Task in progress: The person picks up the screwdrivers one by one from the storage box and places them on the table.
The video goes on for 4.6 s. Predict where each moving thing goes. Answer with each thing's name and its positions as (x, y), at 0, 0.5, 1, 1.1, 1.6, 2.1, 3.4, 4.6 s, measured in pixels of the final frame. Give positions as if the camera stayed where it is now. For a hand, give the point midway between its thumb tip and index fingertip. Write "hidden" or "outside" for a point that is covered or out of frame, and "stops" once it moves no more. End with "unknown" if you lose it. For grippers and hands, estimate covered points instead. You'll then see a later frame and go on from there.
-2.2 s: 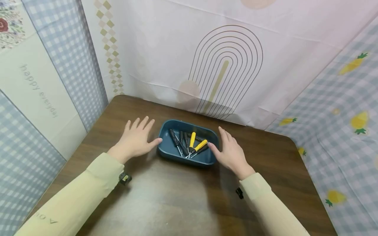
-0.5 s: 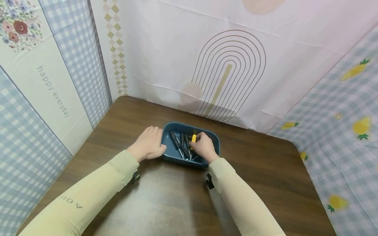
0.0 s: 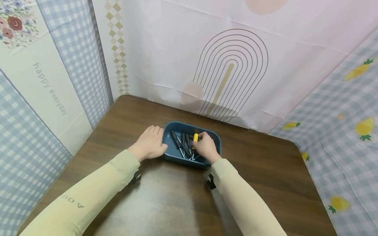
yellow-handled screwdriver: (194, 145) (203, 138) (228, 135) (233, 137) (233, 155) stops
right hand: (197, 139) (205, 134) (230, 126) (235, 128) (236, 146) (234, 149) (236, 141) (205, 137)

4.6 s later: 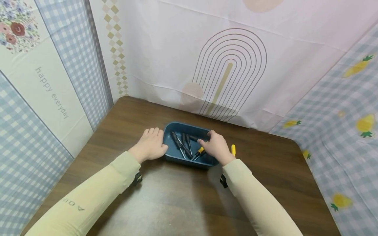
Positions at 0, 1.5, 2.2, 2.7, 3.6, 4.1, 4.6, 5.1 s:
yellow-handled screwdriver: (200, 151) (202, 146) (208, 138) (227, 137) (240, 153) (239, 157) stops
right hand: (205, 137) (204, 141) (210, 132) (228, 130) (241, 148) (240, 153) stops

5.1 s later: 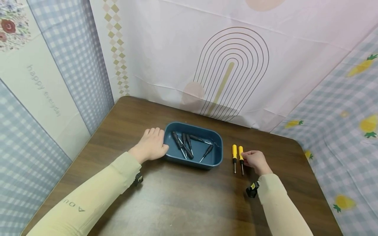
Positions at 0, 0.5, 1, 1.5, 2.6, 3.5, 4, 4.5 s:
small black screwdriver: (207, 153) (207, 153) (207, 153) (207, 153) (207, 153) (202, 156) (204, 151) (210, 141)
right hand: (243, 156) (246, 147) (236, 136) (217, 133) (206, 141) (207, 144) (207, 144) (211, 139)

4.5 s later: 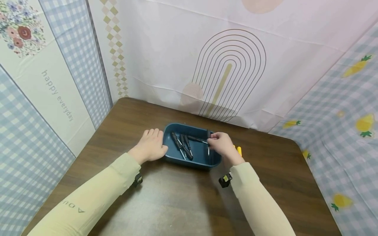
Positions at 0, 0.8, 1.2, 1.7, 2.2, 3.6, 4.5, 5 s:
small black screwdriver: (209, 142) (243, 147) (246, 157) stops
right hand: (210, 139) (243, 145) (247, 156) (246, 157) (247, 152) (200, 140) (189, 150) (189, 151)

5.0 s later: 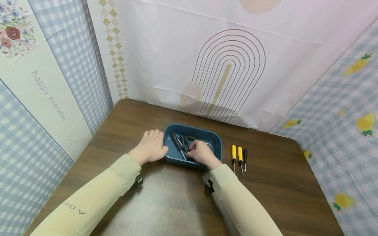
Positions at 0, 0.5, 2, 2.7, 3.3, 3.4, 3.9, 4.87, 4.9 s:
black-handled screwdriver: (187, 150) (187, 148) (239, 144) (251, 158) (251, 163) stops
right hand: (189, 151) (191, 151) (241, 146) (252, 160) (252, 166) (252, 166) (253, 164) (241, 142) (240, 142)

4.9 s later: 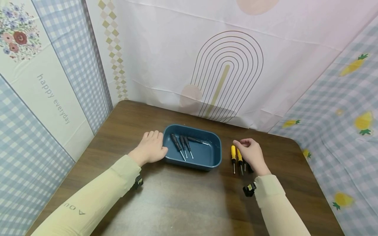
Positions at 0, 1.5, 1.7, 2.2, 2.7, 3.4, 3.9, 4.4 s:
black-handled screwdriver: (188, 146) (188, 146) (188, 146) (188, 146) (191, 147) (210, 140) (234, 145) (249, 153)
right hand: (239, 142) (190, 142) (189, 143) (190, 145) (192, 145) (212, 137) (236, 143) (251, 150)

